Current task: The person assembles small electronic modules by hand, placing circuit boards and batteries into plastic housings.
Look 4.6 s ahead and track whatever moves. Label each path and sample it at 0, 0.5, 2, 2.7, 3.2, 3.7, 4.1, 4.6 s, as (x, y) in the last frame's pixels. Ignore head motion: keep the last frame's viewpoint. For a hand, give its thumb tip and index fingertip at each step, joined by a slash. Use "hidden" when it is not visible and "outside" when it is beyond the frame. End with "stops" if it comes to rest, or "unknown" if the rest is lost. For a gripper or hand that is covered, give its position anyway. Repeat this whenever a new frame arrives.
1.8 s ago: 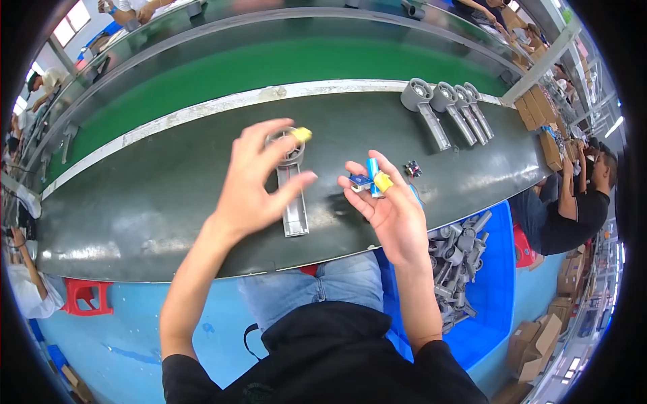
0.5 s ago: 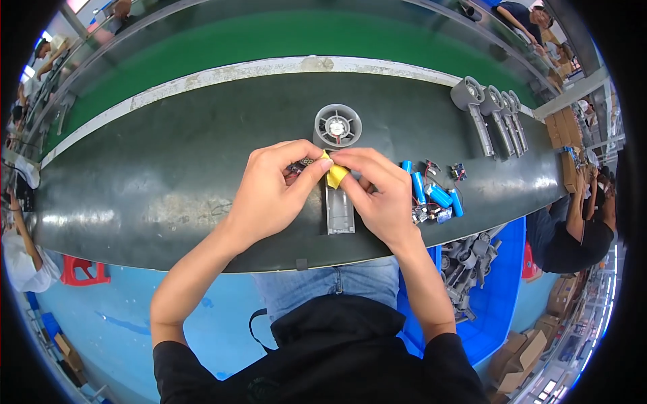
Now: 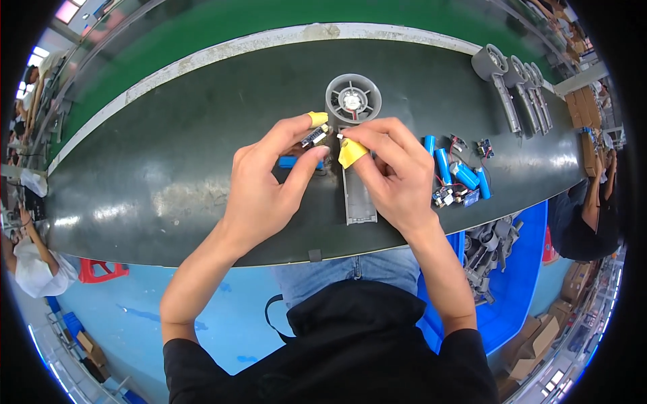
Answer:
grey plastic fan housing: (356, 146) (356, 146) (356, 146) (356, 146) (356, 136) outside outside outside
grey plastic fan housing: (498, 84) (498, 84) (498, 84) (498, 84) (498, 84) (498, 84) (500, 86) (404, 105)
blue battery with wired circuit board: (306, 149) (335, 152) (337, 157) (334, 161) (326, 121) outside (169, 37) (169, 37)
left hand: (314, 149)/(316, 124) (323, 166)/(335, 135) (322, 166)/(335, 146) (316, 171)/(331, 154) (312, 128)/(329, 108) outside (311, 15)/(311, 4) (407, 102)/(394, 32)
right hand: (357, 150)/(348, 132) (356, 156)/(354, 136) (361, 160)/(362, 143) (358, 159)/(358, 144) (364, 174)/(371, 131) outside (488, 70)/(487, 40) (433, 83)/(432, 42)

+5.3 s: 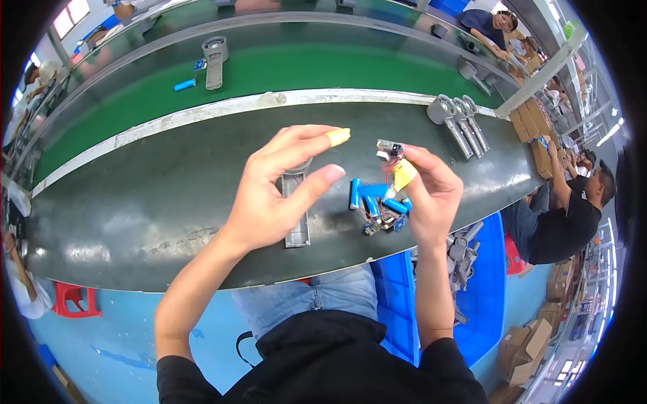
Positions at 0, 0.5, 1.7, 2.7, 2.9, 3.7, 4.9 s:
blue battery with wired circuit board: (382, 172) (258, 195) (267, 191) (278, 207) (279, 208) (277, 212) (273, 210)
left hand: (334, 178)/(341, 143) (262, 184)/(266, 153) (274, 197)/(279, 179) (277, 206)/(280, 183) (276, 207)/(280, 188) (271, 207)/(280, 192) (272, 203)/(285, 188)
right hand: (399, 169)/(396, 147) (339, 185)/(328, 167) (303, 194)/(298, 179) (301, 194)/(297, 180) (302, 195)/(297, 181) (302, 202)/(298, 188) (308, 196)/(305, 178)

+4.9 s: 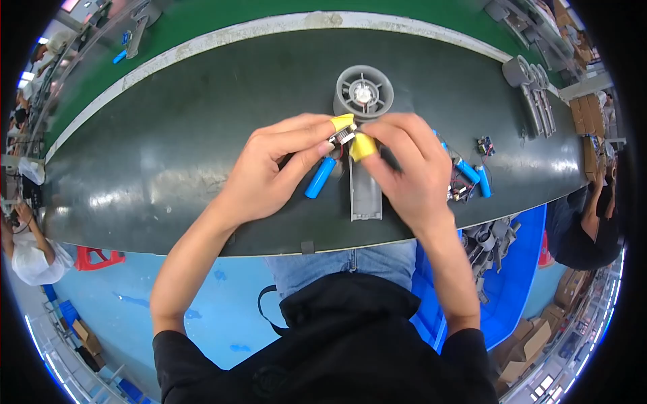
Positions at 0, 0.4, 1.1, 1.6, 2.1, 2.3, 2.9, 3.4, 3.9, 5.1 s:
grey plastic fan housing: (365, 141) (324, 39) outside stops
grey plastic fan housing: (504, 20) (504, 20) (498, 12) (477, 0) (375, 129) (377, 127) (374, 147) stops
blue battery with wired circuit board: (329, 162) (278, 49) outside (163, 29) stops
blue battery with wired circuit board: (484, 172) (484, 172) (484, 172) (484, 172) (484, 172) (497, 170) (375, 119) hidden hidden (360, 136)
left hand: (324, 149)/(343, 131) (265, 16)/(289, 18) outside outside (377, 119)/(369, 57) (379, 111)/(363, 49) (384, 115)/(394, 75) (365, 120)/(388, 104) (359, 120)/(369, 106) (344, 154)/(358, 120)
right hand: (372, 145)/(374, 122) (333, 58)/(338, 35) (489, 13)/(506, 7) (466, 19)/(477, 16) (492, 144)/(493, 130) (509, 155)/(507, 143) (434, 137)/(424, 118) (401, 128)/(410, 94) (384, 132)/(383, 112) (375, 145)/(380, 127)

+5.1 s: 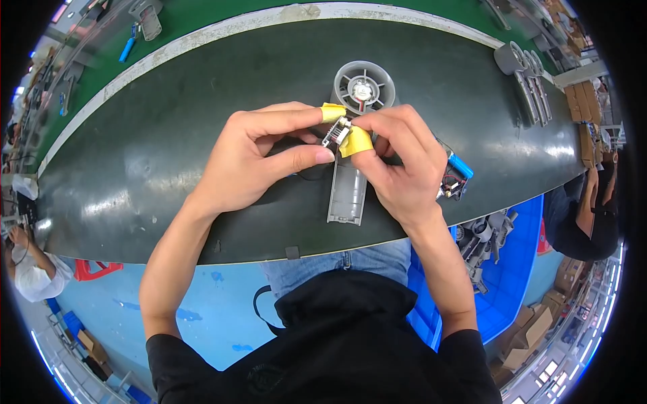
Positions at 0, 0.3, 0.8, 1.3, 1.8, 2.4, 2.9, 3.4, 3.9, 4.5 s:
grey plastic fan housing: (355, 141) (355, 141) (355, 141) (355, 141) (355, 141) (355, 141) (355, 141) (342, 90) outside outside
grey plastic fan housing: (495, 12) (495, 12) (495, 12) (495, 12) (495, 12) (495, 12) (495, 12) (495, 12) (495, 12) outside
blue battery with wired circuit board: (336, 135) (321, 169) (319, 166) (319, 160) (318, 161) (308, 165) (308, 167) (294, 46) outside outside
left hand: (321, 154)/(335, 117) (322, 160)/(333, 132) (320, 154)/(334, 131) (319, 150)/(337, 126) (325, 152)/(342, 127) (317, 146)/(343, 125) (324, 152)/(344, 133) (305, 68)/(321, 54) outside outside
right hand: (357, 142)/(360, 123) (359, 140)/(360, 123) (355, 146)/(362, 131) (360, 145)/(367, 130) (363, 144)/(370, 129) (361, 142)/(369, 127) (362, 142)/(369, 127) (351, 121)/(373, 81) outside outside

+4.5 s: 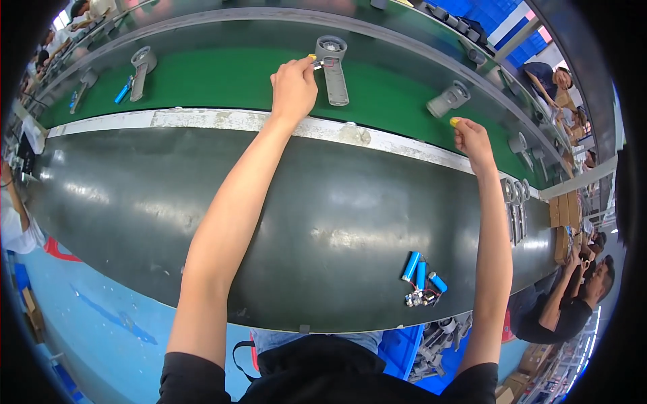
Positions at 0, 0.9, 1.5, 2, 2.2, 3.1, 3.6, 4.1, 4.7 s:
grey plastic fan housing: (449, 99) (380, 236) (380, 245) (382, 245) (382, 245) (387, 253) stops
blue battery with wired circuit board: (317, 65) (221, 109) stops
blue battery with wired circuit board: hidden hidden hidden hidden hidden (425, 306) (389, 275) (349, 240) (342, 245)
blue battery with wired circuit board: (436, 286) (460, 279) (478, 272) (506, 256) (478, 251) (469, 250) stops
left hand: (309, 68)/(312, 59) (385, 220)/(386, 171) (385, 227)/(390, 184) (386, 228)/(391, 184) (385, 226)/(390, 183) (418, 299)/(453, 268) (369, 256)/(381, 247) (368, 245)/(364, 239) (349, 232)/(360, 208)
right hand: (454, 119)/(449, 122) (426, 269)/(416, 259) (486, 286)/(492, 272) (513, 271)/(520, 255) (497, 259)/(505, 243) (448, 300)/(463, 291) (411, 259)/(412, 244) (388, 251)/(385, 233) (375, 241)/(380, 232)

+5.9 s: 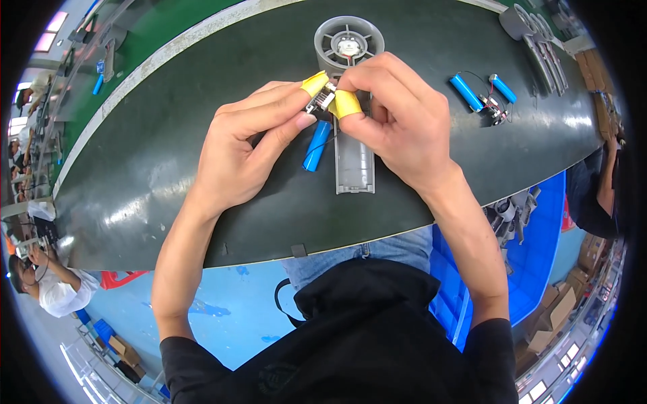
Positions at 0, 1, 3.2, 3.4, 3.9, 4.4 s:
grey plastic fan housing: hidden hidden (325, 38) (328, 88) (327, 87) (315, 82)
blue battery with wired circuit board: (318, 129) (274, 140) (85, 35) stops
blue battery with wired circuit board: (473, 98) (473, 98) (473, 98) (473, 98) (520, 126) (500, 96)
blue battery with wired circuit board: (501, 94) (501, 94) (501, 94) (501, 94) (491, 109) (470, 120)
left hand: (303, 120)/(315, 94) (293, 123)/(316, 94) (288, 41)/(251, 3) (329, 77)/(295, 17) (329, 73)/(294, 13) (457, 152)/(463, 96)
right hand: (352, 106)/(349, 86) (346, 110)/(342, 93) (354, 70)/(366, 32) (427, 128)/(423, 99) (535, 122)/(541, 101) (527, 120)/(535, 105)

